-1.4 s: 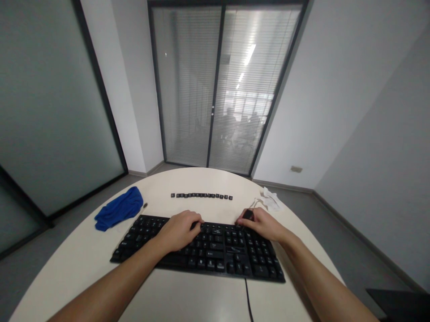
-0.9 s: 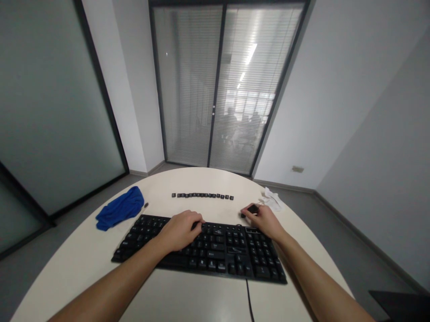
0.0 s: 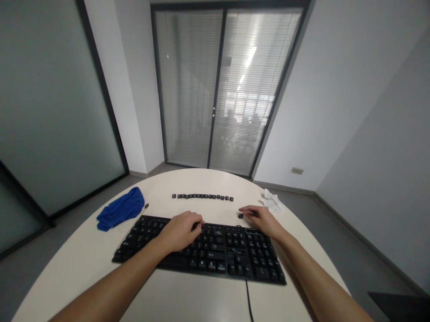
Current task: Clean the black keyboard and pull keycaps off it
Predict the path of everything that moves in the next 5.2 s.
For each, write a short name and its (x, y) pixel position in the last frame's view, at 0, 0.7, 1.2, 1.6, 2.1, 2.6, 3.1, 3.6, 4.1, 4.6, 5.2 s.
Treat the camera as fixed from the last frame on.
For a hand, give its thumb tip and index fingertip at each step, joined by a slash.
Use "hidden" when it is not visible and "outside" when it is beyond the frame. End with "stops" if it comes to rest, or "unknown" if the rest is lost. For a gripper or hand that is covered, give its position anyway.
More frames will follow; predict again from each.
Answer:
black keyboard: (202, 250) (202, 250) (202, 250) (202, 250) (202, 250) (203, 250) (241, 253) (247, 254) (257, 256) stops
wire keycap puller with black handle: (252, 212) (251, 214) (250, 208) (241, 197) (244, 195) (240, 229) (269, 216) (216, 214) (213, 208) (203, 213) (206, 216)
black keycap: (240, 216) (241, 216) (242, 210) (237, 200) stops
left hand: (200, 225)/(203, 228) (200, 225)/(203, 227) (201, 224)/(203, 228) (200, 224)/(203, 227) (200, 225)/(204, 227) (206, 225)/(208, 227) (231, 272)/(240, 248) (183, 216)/(188, 219) (190, 239)/(195, 221) (186, 230)/(195, 222) (186, 231)/(195, 222)
right hand: (243, 212)/(239, 212) (243, 218)/(240, 214) (243, 214)/(243, 212) (239, 204)/(238, 201) (236, 199)/(238, 197) (234, 225)/(235, 230) (257, 210)/(255, 218) (213, 200)/(202, 216) (201, 205)/(205, 216) (193, 212)/(198, 217) (194, 214)/(199, 220)

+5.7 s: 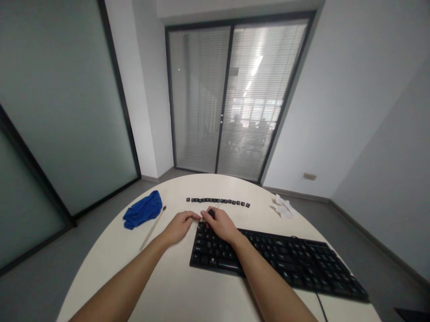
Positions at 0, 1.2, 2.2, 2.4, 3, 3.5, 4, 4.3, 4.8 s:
wire keycap puller with black handle: (212, 214) (209, 220) (204, 227) (206, 225) (207, 220) stops
left hand: (193, 218)/(201, 220) (190, 233)/(201, 226) (196, 231)/(201, 227) (195, 232)/(201, 227) (200, 236)/(204, 231) (200, 235)/(201, 232) (200, 235)/(203, 230) (199, 236)/(201, 227) (197, 236)/(198, 228)
right hand: (202, 212)/(206, 222) (201, 223)/(204, 231) (199, 233)/(198, 233) (200, 231)/(199, 233) (200, 226)/(204, 228) stops

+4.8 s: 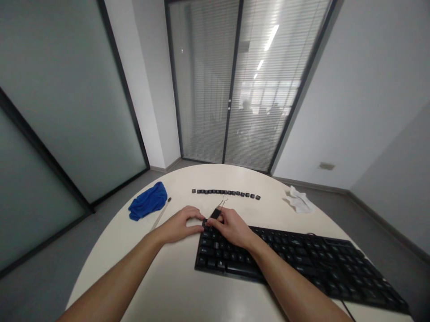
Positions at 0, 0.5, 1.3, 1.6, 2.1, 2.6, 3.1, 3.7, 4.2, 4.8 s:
black keycap: (205, 223) (207, 221) (202, 210) (195, 205) (193, 201) (193, 196) stops
left hand: (203, 229)/(205, 221) (204, 226)/(207, 217) (201, 210)/(204, 208) (193, 205)/(197, 203) (191, 200)/(194, 199) (193, 197)/(193, 193) (192, 197)/(193, 193) (203, 212)/(204, 213) (207, 220)/(205, 224) (207, 220)/(204, 225)
right hand: (208, 221)/(210, 221) (212, 212)/(215, 215) (210, 215)/(209, 215) (212, 212)/(213, 209) (212, 208)/(212, 212) (212, 209)/(212, 213) (217, 203)/(214, 213) (212, 210)/(212, 221) (208, 218)/(211, 226) (208, 222)/(209, 226)

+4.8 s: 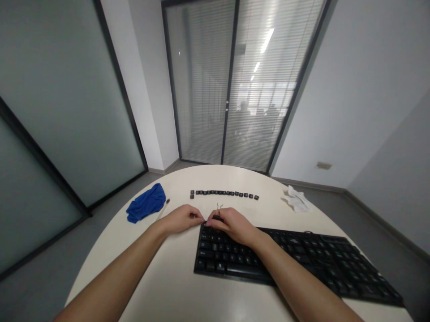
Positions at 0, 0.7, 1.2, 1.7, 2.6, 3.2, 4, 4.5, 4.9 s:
wire keycap puller with black handle: (216, 217) (216, 218) (219, 218) (218, 217) (225, 208) (226, 210) stops
black keycap: hidden hidden (207, 224) (207, 223) (212, 221) (211, 216) (210, 214) stops
left hand: (206, 220)/(203, 226) (206, 220)/(204, 226) (205, 221)/(204, 225) (205, 226)/(204, 224) (205, 225)/(205, 220) (214, 219)/(217, 215) (212, 211)/(213, 214) (210, 206)/(209, 209) (211, 207)/(211, 210)
right hand: (206, 223)/(208, 227) (207, 227)/(207, 225) (212, 227)/(210, 226) (211, 224)/(212, 225) (215, 213)/(215, 216) (216, 212)/(213, 214) (216, 212)/(214, 213) (215, 216)/(212, 213) (214, 216)/(212, 215)

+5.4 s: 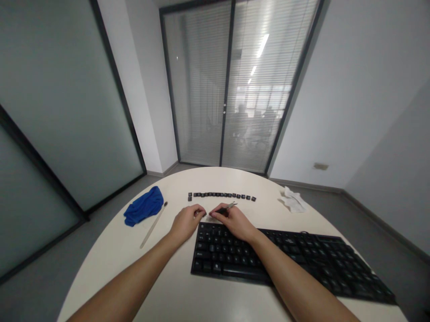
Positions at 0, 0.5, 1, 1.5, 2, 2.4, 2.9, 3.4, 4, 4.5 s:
black keycap: (203, 213) (200, 211) (198, 207) (197, 207) (196, 203) (195, 200) stops
left hand: (204, 213)/(205, 215) (202, 213)/(202, 212) (198, 208)/(200, 206) (198, 208)/(200, 210) (196, 205)/(198, 205) (196, 201)/(197, 201) (196, 200)/(197, 199) (197, 202)/(200, 198) (210, 213)/(214, 214) (215, 223)/(218, 225)
right hand: (212, 213)/(211, 215) (212, 214)/(211, 215) (212, 214)/(211, 216) (212, 214)/(210, 216) (211, 215)/(210, 216) (211, 216)/(210, 216) (216, 205)/(212, 215) (219, 203)/(220, 212) (210, 218)/(212, 225) (212, 215)/(215, 224)

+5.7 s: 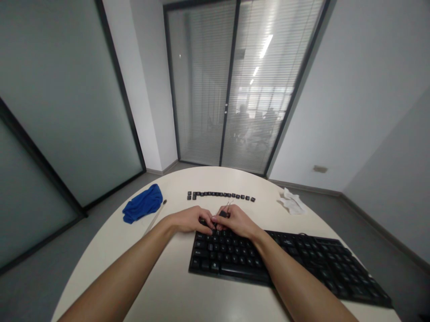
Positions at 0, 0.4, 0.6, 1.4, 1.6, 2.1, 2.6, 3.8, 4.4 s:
wire keycap puller with black handle: (224, 215) (225, 216) (229, 218) (230, 219) (231, 220) (231, 219) (230, 218) (232, 210) (239, 205)
left hand: (211, 235)/(215, 232) (211, 236)/(215, 232) (210, 236)/(215, 232) (211, 236)/(216, 232) (212, 234)/(216, 231) (213, 234)/(217, 233) (214, 234)/(217, 232) (214, 233)/(216, 233) (216, 229)/(220, 219)
right hand: (212, 219)/(217, 226) (217, 222)/(219, 226) (224, 224)/(223, 224) (219, 224)/(219, 225) (220, 223)/(220, 225) (221, 222)/(222, 225) (222, 221)/(222, 225) (223, 209)/(225, 226) (231, 203)/(230, 210)

